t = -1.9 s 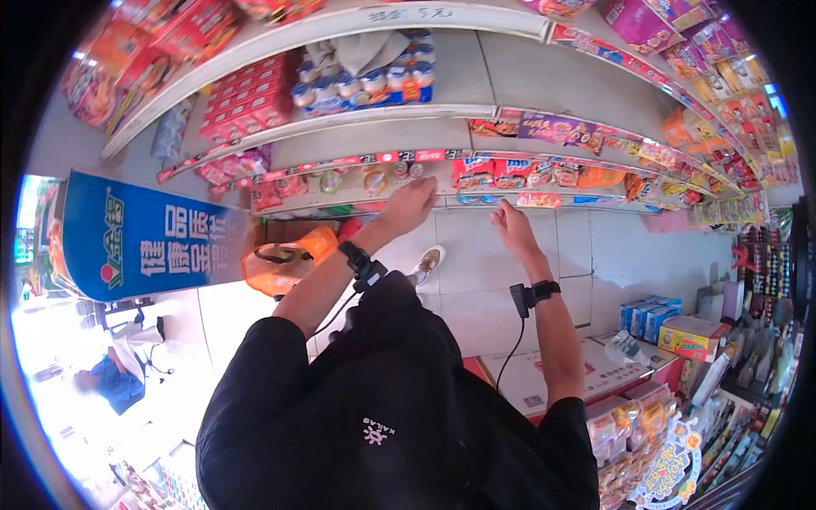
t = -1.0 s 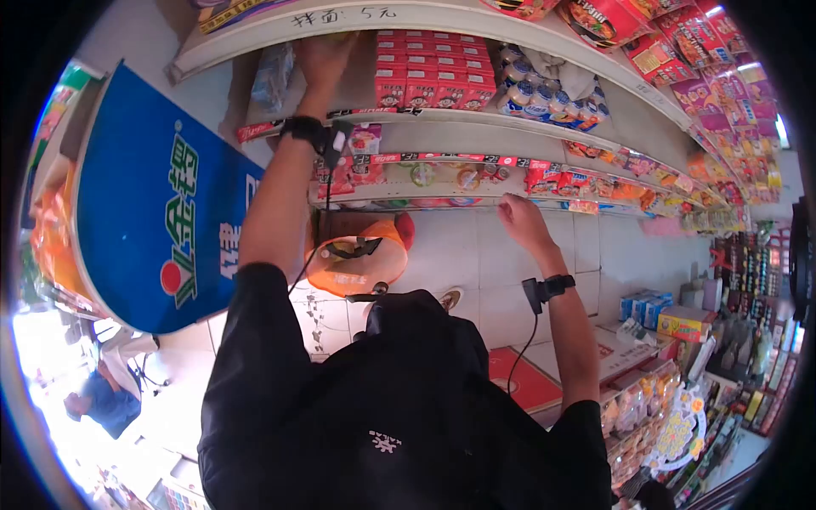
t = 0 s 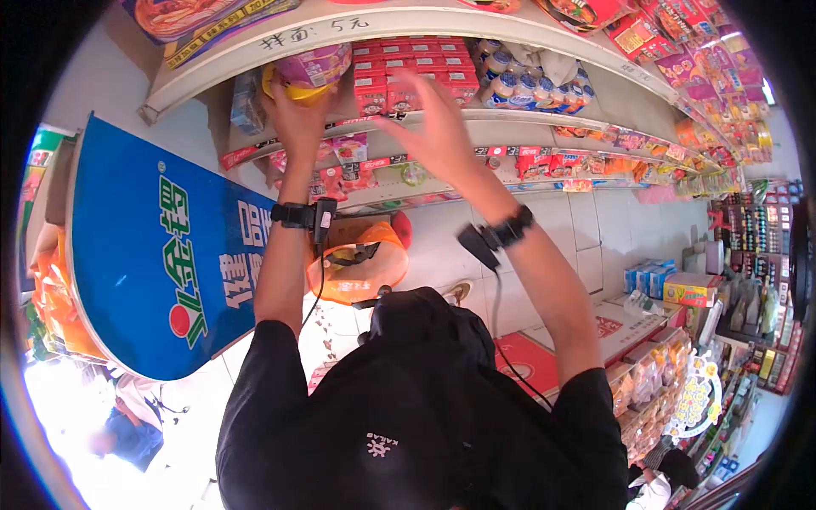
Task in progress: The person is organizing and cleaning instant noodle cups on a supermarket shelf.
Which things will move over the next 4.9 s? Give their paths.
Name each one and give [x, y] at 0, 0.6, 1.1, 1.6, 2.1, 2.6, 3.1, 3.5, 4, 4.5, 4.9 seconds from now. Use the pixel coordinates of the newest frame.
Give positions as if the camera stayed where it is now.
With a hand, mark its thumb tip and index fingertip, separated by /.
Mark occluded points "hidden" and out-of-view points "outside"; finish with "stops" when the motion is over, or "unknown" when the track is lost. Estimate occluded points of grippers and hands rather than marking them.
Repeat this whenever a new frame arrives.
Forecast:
yellow noodle cup: [296, 87] [293, 85] [493, 133] [673, 165] [685, 131] [681, 121] [664, 105] [672, 109] [680, 114] [689, 120] [695, 127]
purple noodle cup: [314, 64] [391, 66] [602, 185] [663, 261] [693, 224] [696, 179] [688, 140] [680, 125] [676, 122] [675, 129] [673, 131]
left hand: [334, 88]/[278, 70] [321, 106]/[270, 77] [492, 178]/[489, 109] [665, 186]/[674, 156] [684, 146]/[684, 118] [682, 131]/[681, 111] [666, 99]/[658, 87] [672, 105]/[666, 90] [692, 123]/[682, 107] [693, 132]/[686, 114] [698, 137]/[692, 118]
right hand: [381, 126]/[404, 80] [380, 87]/[419, 38] [583, 203]/[616, 192] [653, 269]/[669, 267] [688, 231]/[699, 231] [694, 187]/[703, 185] [691, 154]/[700, 150] [682, 139]/[693, 137] stops

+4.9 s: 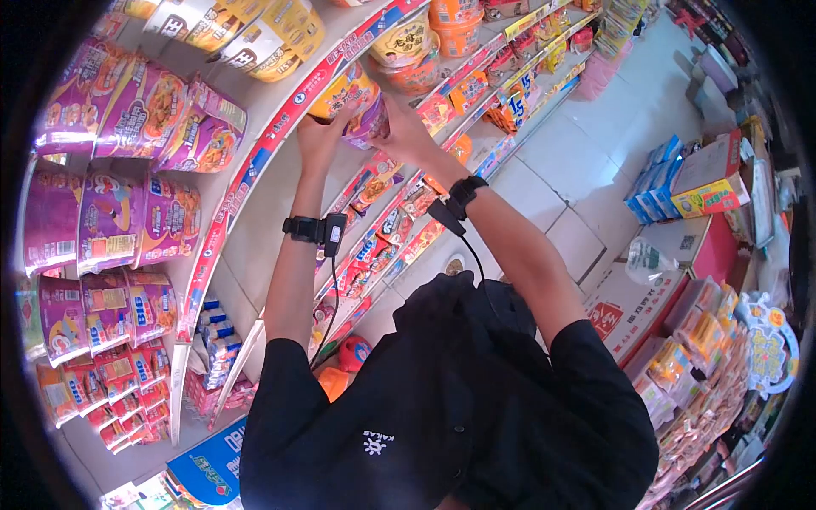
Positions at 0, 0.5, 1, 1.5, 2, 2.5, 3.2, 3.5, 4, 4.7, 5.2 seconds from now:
orange noodle cup: hidden hidden hidden hidden hidden [57, 377] [57, 383] hidden [212, 424] [220, 419] [210, 419]
left hand: [357, 102]/[327, 90] [354, 101]/[329, 93] [351, 225]/[343, 228] [304, 322]/[298, 321] [281, 394]/[275, 391] [227, 421]/[219, 420] [205, 435]/[196, 436] [195, 434]/[183, 436] [137, 437]/[121, 441] [136, 449]/[131, 461] [119, 446]/[116, 456]
right hand: [369, 143]/[379, 92] [376, 140]/[387, 91] [485, 232]/[493, 224] [401, 293]/[406, 290] [305, 376]/[304, 370] [202, 411]/[190, 407] unknown

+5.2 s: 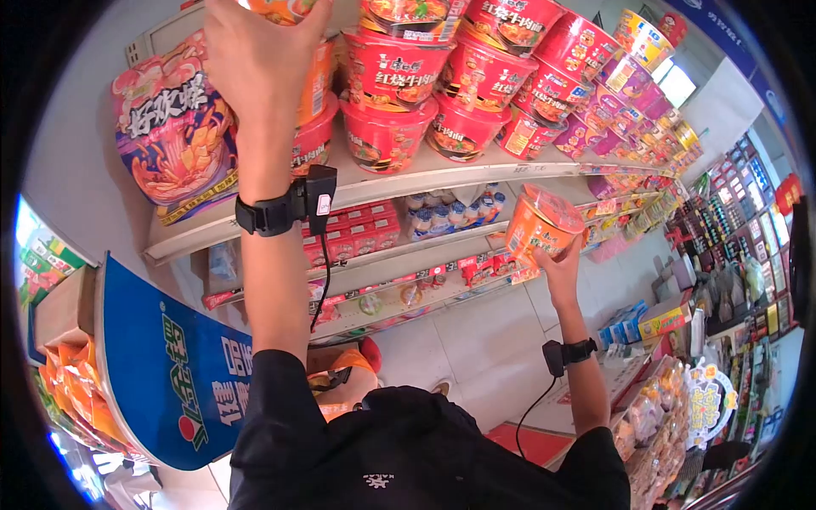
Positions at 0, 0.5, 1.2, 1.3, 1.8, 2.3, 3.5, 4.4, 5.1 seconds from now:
orange noodle cup: [543, 227] [584, 261] [634, 217] [629, 209] [614, 185] [605, 182] stops
orange noodle cup: [278, 10] [567, 185] [605, 210] [603, 203] [588, 187] stops
orange noodle cup: [314, 84] [314, 84] [314, 84] hidden hidden hidden hidden [298, 100] [311, 116]
red noodle cup: [411, 13] hidden hidden hidden hidden hidden hidden [444, 15] outside
left hand: outside [556, 229]/[536, 142] [602, 229]/[603, 192] [599, 220]/[600, 185] [589, 197]/[587, 177] [592, 193]/[589, 180] [549, 216]/[551, 213] [321, 93]/[249, 77] [334, 111]/[264, 68]
right hand: [534, 249]/[564, 218] [577, 268]/[600, 254] [629, 225]/[640, 222] [624, 215]/[635, 212] [605, 188]/[616, 183] [596, 179]/[603, 171] [586, 219]/[584, 214] outside outside

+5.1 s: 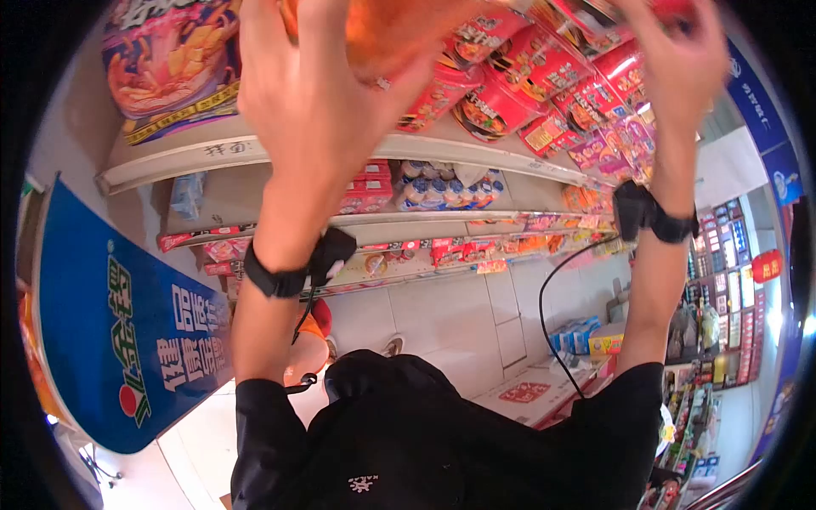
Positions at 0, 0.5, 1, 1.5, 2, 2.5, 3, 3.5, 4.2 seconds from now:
orange noodle cup: [376, 32] [542, 239] [584, 202] [573, 201] [576, 202] [576, 201] [587, 198] [584, 199] [579, 200]
red noodle cup: [663, 15] [618, 234] [607, 239] [603, 214] [602, 204] [583, 203] hidden hidden hidden
left hand: [412, 35]/outside [522, 274]/[541, 244] [570, 217]/[566, 185] [561, 211]/[559, 182] [578, 212]/[568, 196] [571, 211]/[573, 191] [580, 207]/[577, 186] [574, 208]/[571, 180] [550, 230]/[555, 227]
right hand: outside [625, 247]/[651, 230] [602, 250]/[619, 241] [598, 219]/[614, 211] [589, 203]/[614, 203] [578, 199]/[591, 195] [573, 213]/[586, 202] [585, 222]/[596, 207] [558, 236]/[560, 234]

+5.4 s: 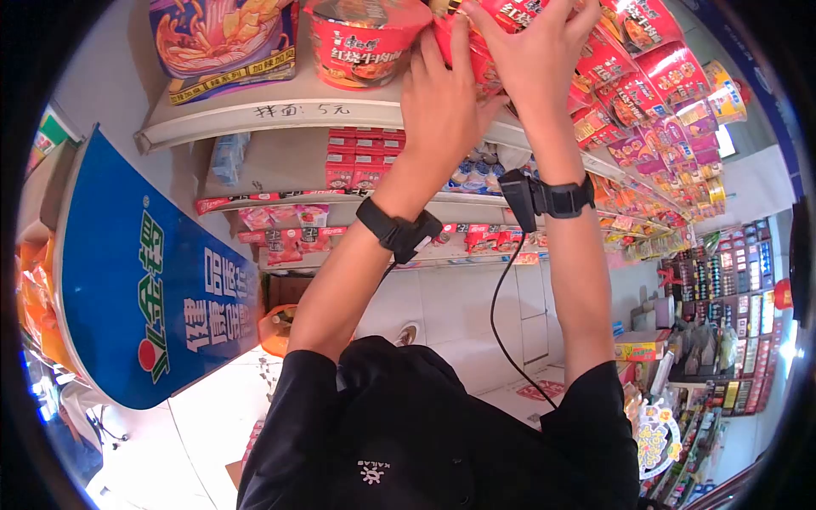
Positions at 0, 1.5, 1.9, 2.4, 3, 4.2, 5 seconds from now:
red noodle cup: [516, 15] [615, 207] [617, 205] [601, 190] [587, 180] stops
red noodle cup: [469, 57] [577, 184] [574, 186] [577, 187] stops
left hand: [497, 96]/[459, 24] [585, 199]/[578, 168] [579, 199]/[574, 166] [592, 201]/[582, 172] [592, 196]/[583, 172] [593, 196]/[578, 169] [492, 243]/[498, 238]
right hand: [484, 7]/outside [607, 215]/[630, 213] [608, 211]/[635, 209] [590, 187]/[627, 188] [588, 195]/[605, 185] [600, 212]/[613, 198] [536, 233]/[537, 232]

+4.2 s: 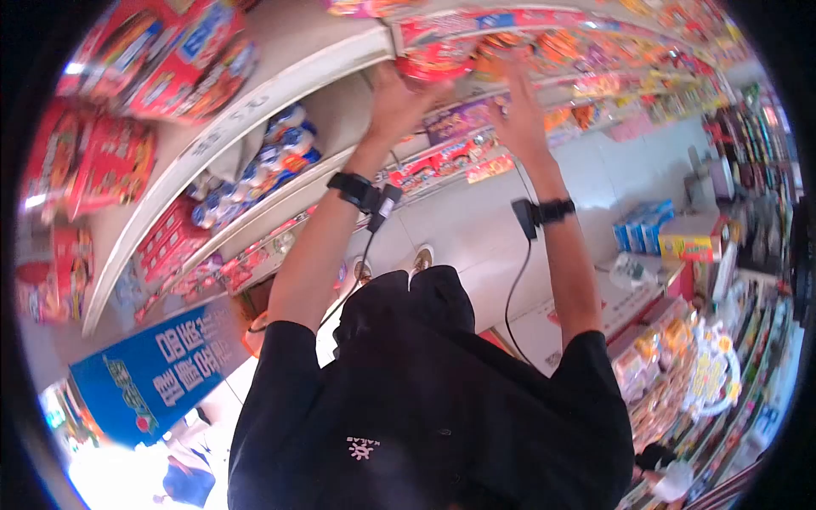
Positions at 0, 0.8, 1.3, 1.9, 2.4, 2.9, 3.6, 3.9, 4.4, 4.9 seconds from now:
red noodle cup: hidden hidden hidden hidden hidden [34, 301] [47, 280] [47, 280] [47, 280] hidden
red noodle cup: hidden [70, 257] [70, 257] [70, 257] [70, 257] [70, 257] [66, 247] [62, 283] [299, 230] [352, 71]
left hand: [445, 83]/[401, 53] [286, 257]/[288, 249] [151, 289]/[133, 289] unknown
right hand: [489, 99]/[500, 63] [337, 214]/[343, 209] [83, 266]/[50, 263] unknown

